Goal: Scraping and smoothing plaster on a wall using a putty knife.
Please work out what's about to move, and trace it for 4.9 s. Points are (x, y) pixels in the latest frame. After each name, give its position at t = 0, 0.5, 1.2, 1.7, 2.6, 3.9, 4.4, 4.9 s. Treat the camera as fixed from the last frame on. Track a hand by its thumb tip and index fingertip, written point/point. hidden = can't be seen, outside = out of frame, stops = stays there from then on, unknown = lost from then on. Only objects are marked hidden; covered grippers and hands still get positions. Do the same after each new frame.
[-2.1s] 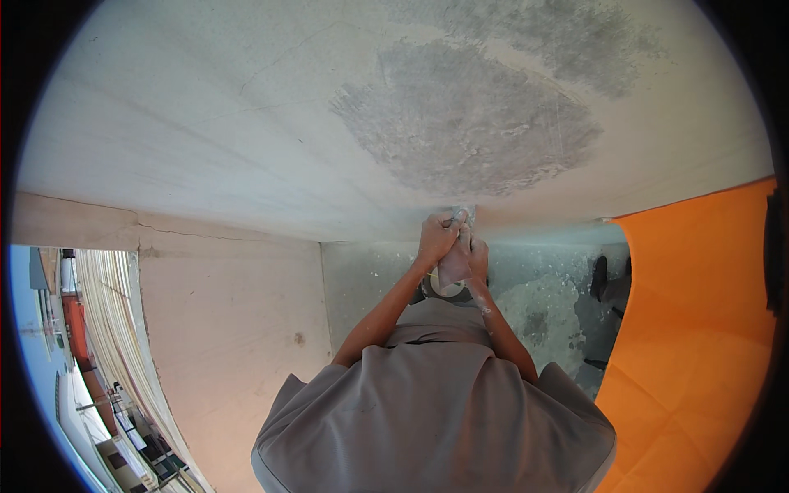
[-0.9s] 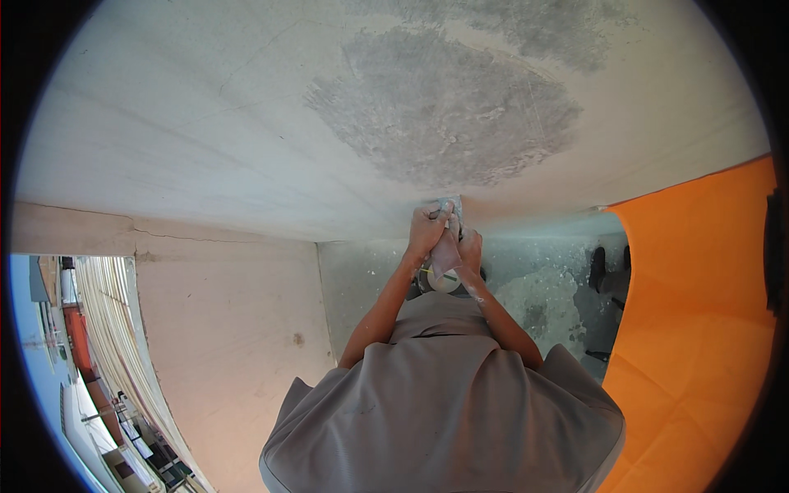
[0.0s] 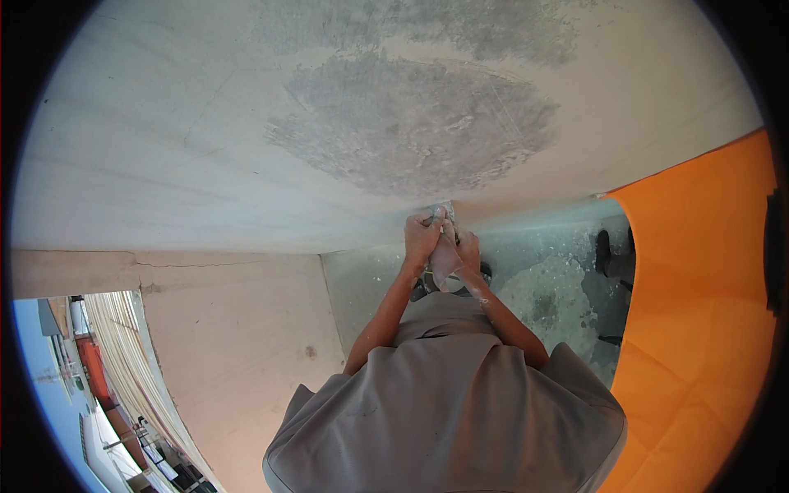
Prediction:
left hand: (442, 210)/(443, 227) (440, 206)/(434, 215) (455, 203)/(466, 215) (445, 206)/(444, 224) (455, 206)/(451, 218) (451, 208)/(443, 221) (447, 205)/(454, 220) (442, 209)/(438, 220)
right hand: (446, 223)/(447, 238) (421, 233)/(416, 235) (464, 220)/(468, 226) (442, 220)/(431, 241) (447, 223)/(445, 237) (449, 218)/(438, 241) (449, 222)/(455, 233) (434, 218)/(428, 229)

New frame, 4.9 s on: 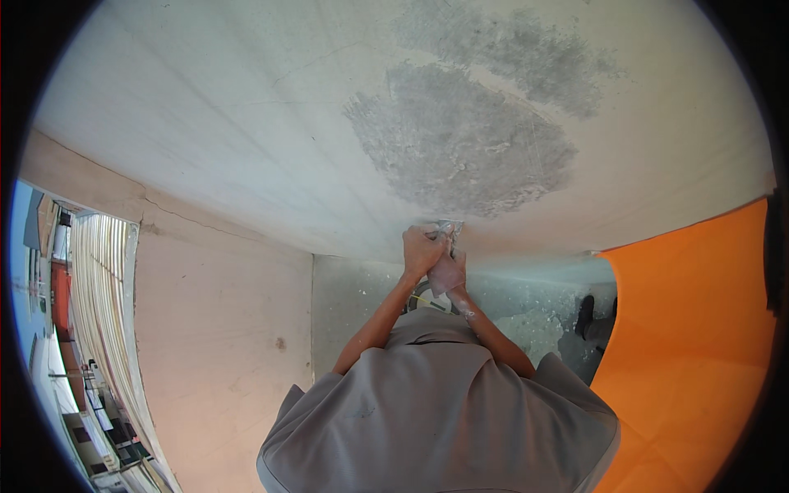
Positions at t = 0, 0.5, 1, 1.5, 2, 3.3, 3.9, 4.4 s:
metal putty knife: (452, 235) (460, 239) (456, 212) (458, 242) (455, 214) (484, 252) (482, 249) (491, 227)
pink sandpaper sheet: (444, 275) (448, 275) (441, 264) (435, 282) (369, 293) (355, 311) (352, 315) (385, 298)
left hand: (447, 230)/(441, 240) (454, 228)/(456, 240) (449, 206)/(444, 214) (449, 233)/(451, 245) (362, 232)/(374, 240) (362, 261)/(373, 268) (362, 270)/(370, 277) (414, 249)/(420, 251)
right hand: (438, 236)/(429, 247) (455, 240)/(454, 256) (451, 212)/(440, 231) (456, 251)/(454, 270) (455, 228)/(450, 240) (487, 264)/(478, 277) (485, 259)/(477, 276) (494, 237)/(471, 246)

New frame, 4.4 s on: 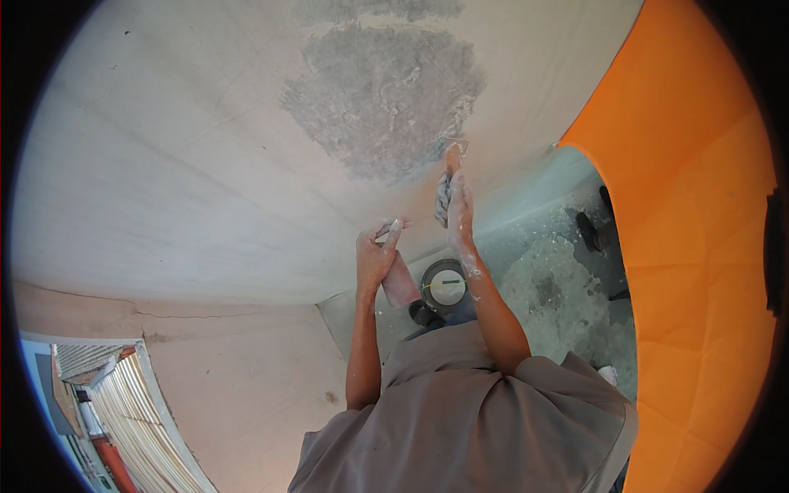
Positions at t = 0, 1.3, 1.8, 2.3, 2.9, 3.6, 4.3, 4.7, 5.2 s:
metal putty knife: (452, 165) (405, 207) (402, 208) (413, 204) (407, 208) (406, 209) (395, 207) (403, 211) (414, 212)
pink sandpaper sheet: (398, 281) (395, 257) (396, 262) (408, 258) (399, 261) (399, 267) (394, 271) (400, 266) (414, 263)
left hand: (399, 222)/(405, 223) (407, 200)/(410, 214) (407, 202)/(403, 219) (411, 198)/(417, 215) (408, 200)/(404, 221) (408, 204)/(406, 221) (397, 210)/(386, 222) (406, 203)/(406, 211) (412, 206)/(415, 226)
right hand: (460, 172)/(445, 191) (404, 217)/(398, 226) (403, 218)/(391, 216) (413, 211)/(415, 212) (409, 218)/(402, 226) (401, 219)/(392, 220) (390, 223)/(374, 223) (400, 221)/(391, 224) (414, 214)/(415, 210)

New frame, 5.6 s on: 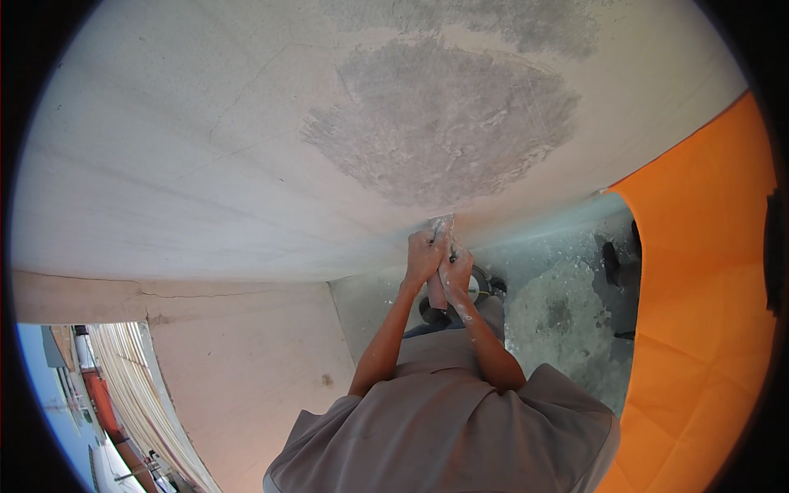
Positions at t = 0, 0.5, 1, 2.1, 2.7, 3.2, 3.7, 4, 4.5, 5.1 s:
right hand: (443, 240)/(442, 236) (431, 243)/(419, 246) (445, 237)/(441, 237) (439, 240)/(433, 241) (450, 240)/(452, 236) (436, 241)/(427, 239) (443, 237)/(443, 235) (430, 246)/(422, 246) (447, 235)/(446, 235) (441, 240)/(440, 244)

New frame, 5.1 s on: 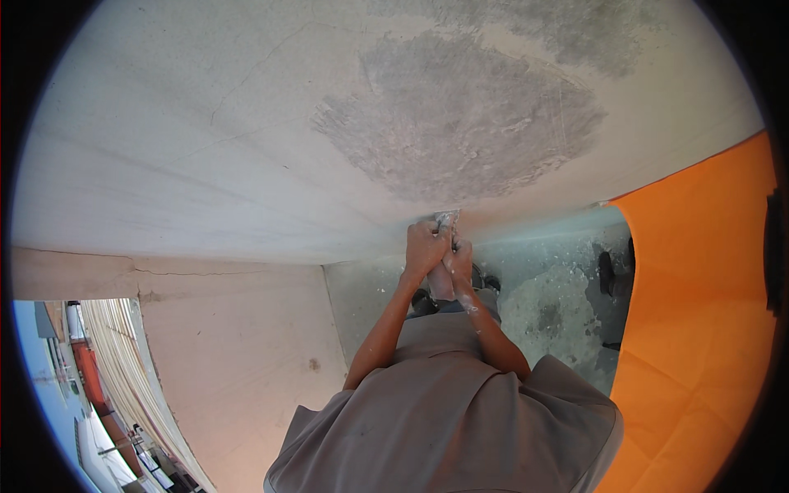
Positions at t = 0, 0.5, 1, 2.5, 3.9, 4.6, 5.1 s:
left hand: (452, 218)/(449, 234) (450, 219)/(453, 239) (454, 216)/(466, 234) (459, 218)/(468, 234) (457, 218)/(446, 234) (459, 220)/(452, 232) (454, 220)/(444, 229)
right hand: (441, 234)/(440, 238) (450, 234)/(447, 239) (460, 233)/(463, 231) (458, 233)/(457, 232) (444, 231)/(433, 245) (450, 232)/(442, 244) (445, 231)/(426, 227)

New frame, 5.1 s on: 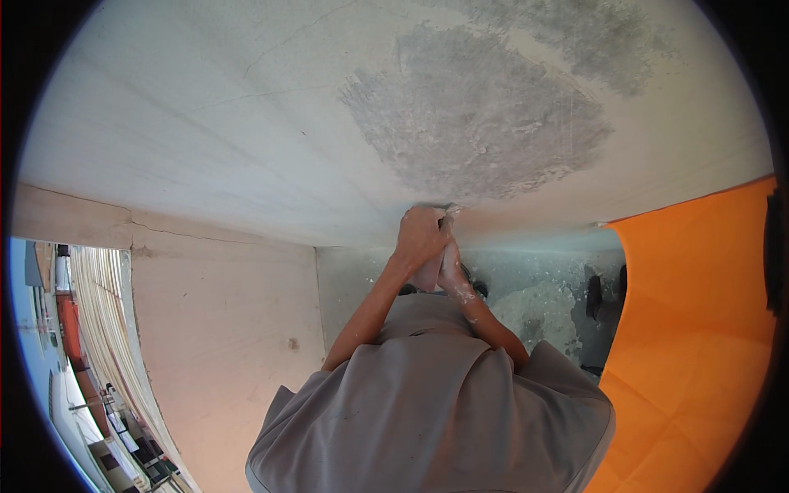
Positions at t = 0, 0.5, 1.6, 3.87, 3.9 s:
metal putty knife: (450, 216) (463, 220) (473, 216) stops
pink sandpaper sheet: (427, 271) (443, 269) (453, 268) stops
left hand: (454, 216)/(442, 223) (463, 215)/(462, 231) (472, 211)/(476, 229) stops
right hand: (443, 225)/(425, 219) (460, 227)/(448, 241) (467, 226)/(469, 233) stops

